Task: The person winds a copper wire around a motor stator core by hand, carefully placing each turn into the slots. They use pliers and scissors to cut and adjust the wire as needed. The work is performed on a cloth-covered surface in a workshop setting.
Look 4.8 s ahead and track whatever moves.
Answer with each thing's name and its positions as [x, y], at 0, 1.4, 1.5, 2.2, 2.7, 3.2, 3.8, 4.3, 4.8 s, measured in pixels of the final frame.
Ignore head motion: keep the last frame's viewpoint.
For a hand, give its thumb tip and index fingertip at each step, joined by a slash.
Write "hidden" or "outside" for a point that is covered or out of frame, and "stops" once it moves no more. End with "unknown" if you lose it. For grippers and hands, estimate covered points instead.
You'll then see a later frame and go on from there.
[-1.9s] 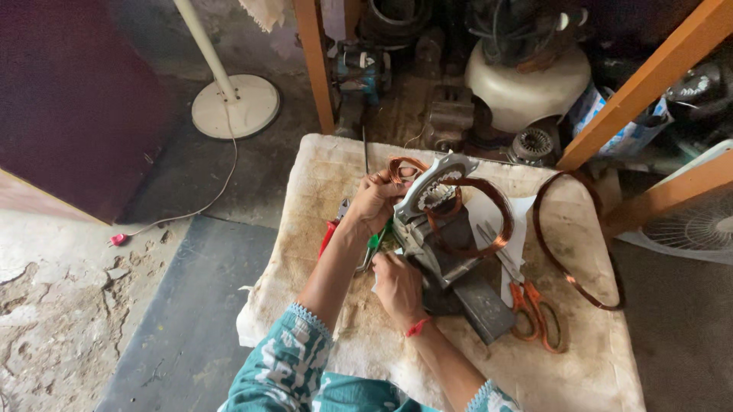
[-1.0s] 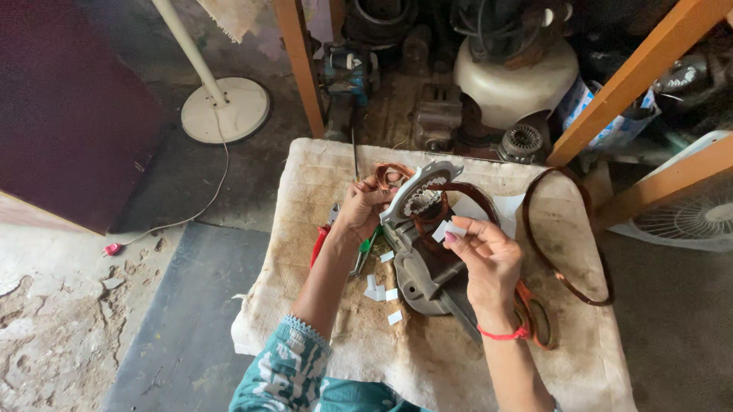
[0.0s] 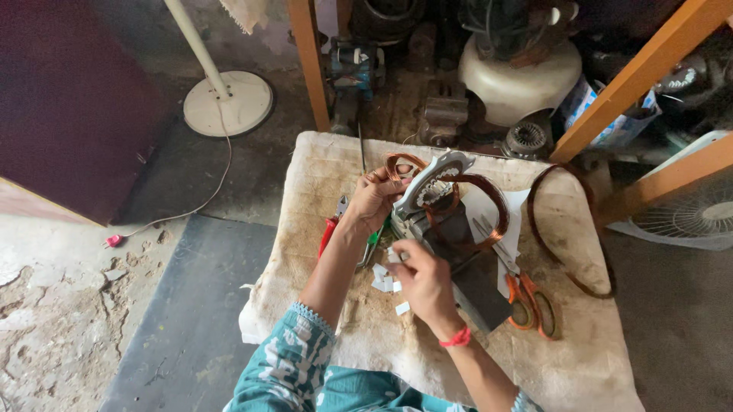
small white insulation paper piece: [395, 255] hidden hidden [433, 247] [431, 255] [440, 253] [432, 250] [431, 240] [437, 209]
left hand: [405, 181]/[405, 168] [439, 245]/[441, 253] [438, 244]/[440, 254] [430, 250]/[430, 250] [430, 260]/[429, 249] [436, 258]/[437, 246] [425, 241]/[427, 242] [428, 237]/[431, 236] [387, 188]/[391, 183]
right hand: [394, 262]/[396, 247] [446, 261]/[451, 243] [448, 257]/[450, 242] [439, 259]/[440, 246] [442, 262]/[446, 245] [451, 254]/[452, 248] [436, 259]/[434, 244] [436, 247]/[434, 247] [441, 212]/[441, 215]

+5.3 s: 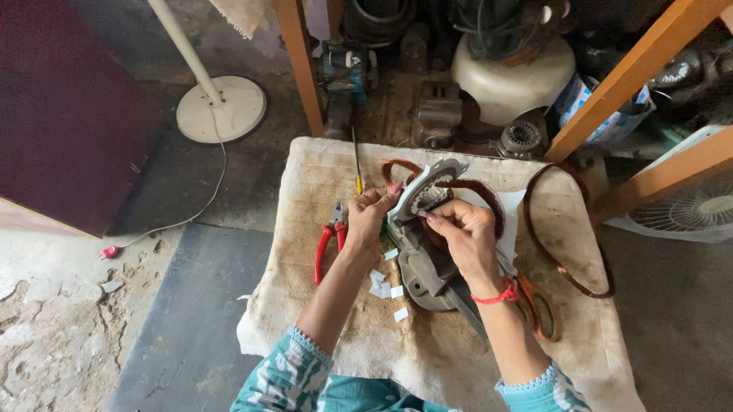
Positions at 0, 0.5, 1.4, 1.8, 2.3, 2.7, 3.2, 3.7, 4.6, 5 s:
left hand: [396, 190]/[398, 195] [396, 188]/[398, 192] [396, 191]/[400, 192] [395, 190]/[401, 190] [399, 193]/[402, 197] [396, 190]/[398, 196] [396, 190]/[398, 195] [397, 187]/[403, 183] stops
right hand: [429, 217]/[429, 222] [430, 215]/[427, 216] [425, 215]/[427, 219] [419, 216]/[423, 217] [428, 215]/[424, 208] [429, 212]/[425, 207] [427, 208]/[424, 202] [431, 204]/[430, 201] [436, 216]/[421, 198] [434, 206]/[425, 193]

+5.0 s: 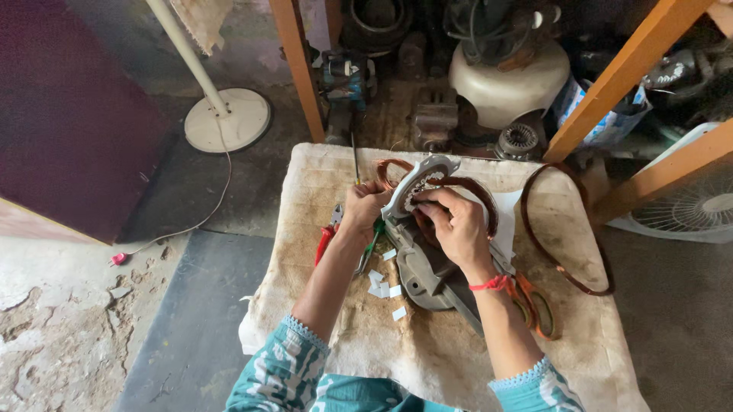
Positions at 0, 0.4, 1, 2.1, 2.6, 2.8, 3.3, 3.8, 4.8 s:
left hand: [396, 193]/[396, 188] [392, 194]/[394, 191] [393, 196]/[394, 192] [395, 194]/[393, 193] [390, 193]/[392, 190] [392, 189]/[393, 186] [391, 189]/[392, 184] [391, 185]/[391, 183] [375, 162]/[391, 150]
right hand: [424, 206]/[416, 193] [419, 204]/[414, 197] [421, 212]/[419, 206] [428, 228]/[423, 213] [443, 234]/[453, 215] [432, 225]/[438, 201] [422, 222]/[424, 211] [414, 216]/[419, 216] [437, 190]/[459, 172]

